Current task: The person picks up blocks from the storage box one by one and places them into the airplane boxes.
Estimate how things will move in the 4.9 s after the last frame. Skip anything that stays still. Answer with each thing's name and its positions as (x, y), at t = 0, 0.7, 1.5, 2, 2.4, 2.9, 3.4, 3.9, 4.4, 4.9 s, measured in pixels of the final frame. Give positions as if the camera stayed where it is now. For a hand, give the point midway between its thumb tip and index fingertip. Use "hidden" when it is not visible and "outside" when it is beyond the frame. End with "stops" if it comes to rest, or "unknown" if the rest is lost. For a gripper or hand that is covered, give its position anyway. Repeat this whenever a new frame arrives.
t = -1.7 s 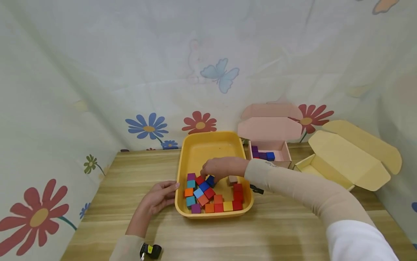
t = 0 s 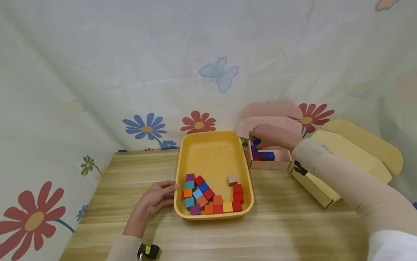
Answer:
right hand: (251, 146) (254, 147) (254, 148) (254, 149) (254, 152) (254, 154) (249, 150) (225, 164) (223, 181) (222, 181)

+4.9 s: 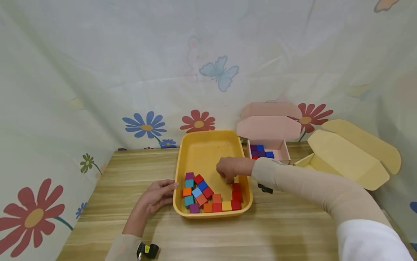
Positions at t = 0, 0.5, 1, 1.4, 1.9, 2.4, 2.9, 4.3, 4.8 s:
plain wooden cube: (230, 181) (229, 167) (248, 143) (264, 144) (264, 155) hidden hidden hidden (262, 158)
right hand: (221, 180) (226, 164) (248, 144) (258, 146) (257, 153) (255, 158) (254, 158) (206, 162) (184, 175)

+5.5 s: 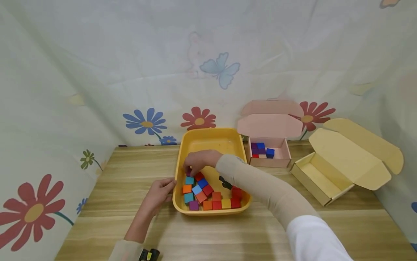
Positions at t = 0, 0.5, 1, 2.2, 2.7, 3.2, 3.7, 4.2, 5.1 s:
purple cube: (189, 173) (188, 172) (208, 141) (270, 141) (269, 144) (268, 148) stops
right hand: (185, 175) (186, 174) (204, 146) (263, 144) (262, 144) (261, 149) (262, 150) (263, 150) (214, 158)

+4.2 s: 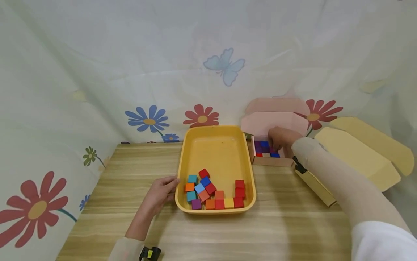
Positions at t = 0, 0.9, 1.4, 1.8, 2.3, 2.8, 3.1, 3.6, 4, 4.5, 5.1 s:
teal cube: (192, 179) (192, 179) (192, 179) (191, 179) (197, 165) (240, 142) (266, 138) (273, 141) (270, 144) stops
right hand: (267, 149) (217, 157) (191, 175) (187, 180) (195, 166) (234, 144) (260, 141) (267, 142) (265, 143) (267, 148) (266, 150)

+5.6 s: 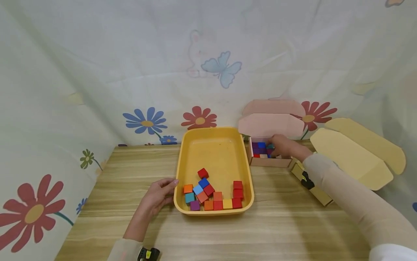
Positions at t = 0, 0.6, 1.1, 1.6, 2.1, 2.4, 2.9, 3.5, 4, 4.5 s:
orange cube: (188, 188) (188, 188) (188, 188) (188, 188) (190, 180) (200, 163) (221, 150) (253, 143) (275, 145) (277, 150)
right hand: (262, 149) (237, 147) (199, 172) (184, 190) (186, 182) (194, 167) (215, 154) (246, 146) (268, 145) (271, 150)

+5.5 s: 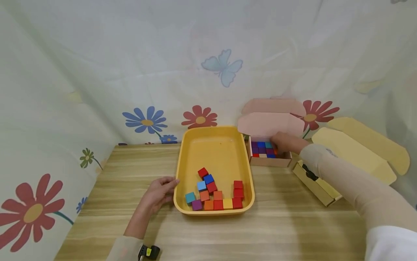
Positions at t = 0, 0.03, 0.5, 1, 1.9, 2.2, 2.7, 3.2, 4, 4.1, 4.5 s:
light blue cube: (201, 186) (201, 186) (201, 186) (201, 186) (201, 186) (199, 186) (204, 171) (242, 152) (273, 136) (275, 136) (276, 143)

